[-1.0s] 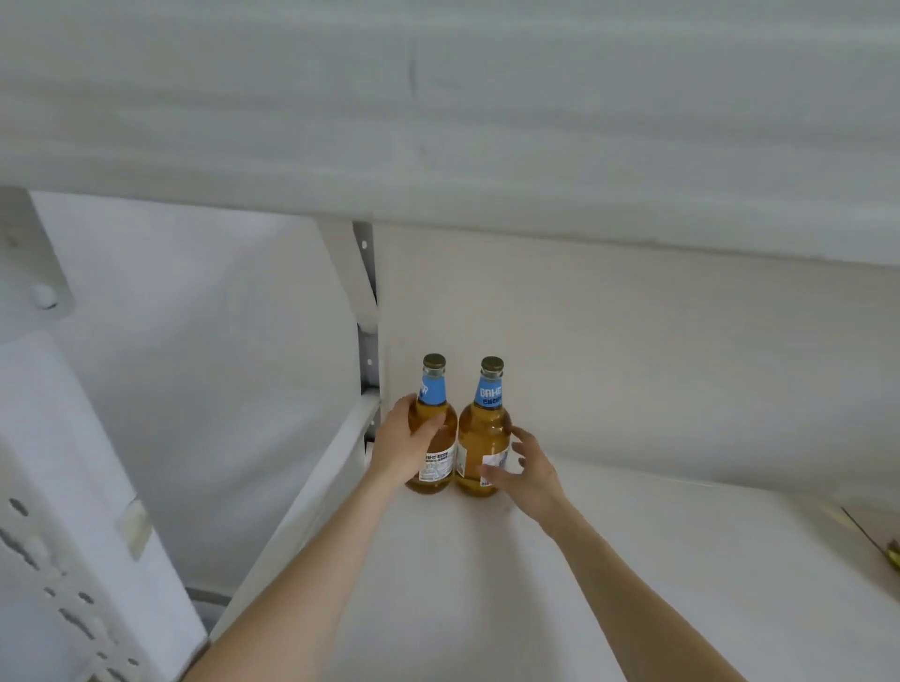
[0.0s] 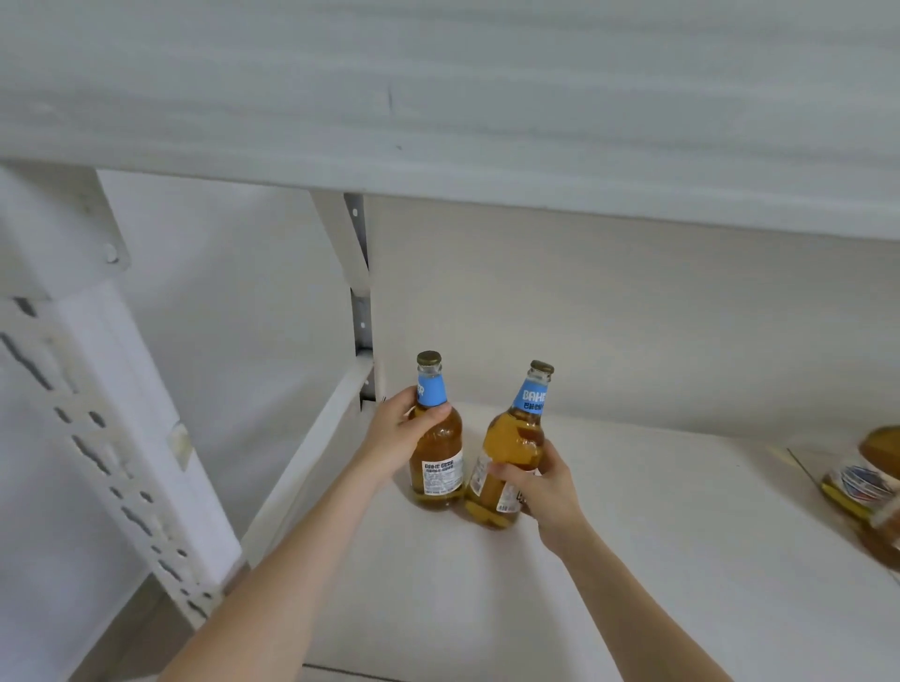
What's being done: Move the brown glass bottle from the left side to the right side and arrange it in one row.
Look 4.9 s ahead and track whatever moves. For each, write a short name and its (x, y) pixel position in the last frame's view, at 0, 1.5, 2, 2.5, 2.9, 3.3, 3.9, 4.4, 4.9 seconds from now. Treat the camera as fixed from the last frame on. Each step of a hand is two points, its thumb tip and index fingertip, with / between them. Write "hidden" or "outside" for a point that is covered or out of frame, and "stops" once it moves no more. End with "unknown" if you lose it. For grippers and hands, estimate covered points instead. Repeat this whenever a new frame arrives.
brown glass bottle with blue neck label: (436, 439) (792, 658) outside outside outside outside outside outside outside
brown glass bottle with blue neck label: (512, 450) outside outside outside outside outside outside outside outside
left hand: (447, 403)/(444, 396) (817, 581)/(791, 572) outside outside outside outside outside outside outside
right hand: (488, 469)/(512, 435) outside outside outside outside outside outside outside outside

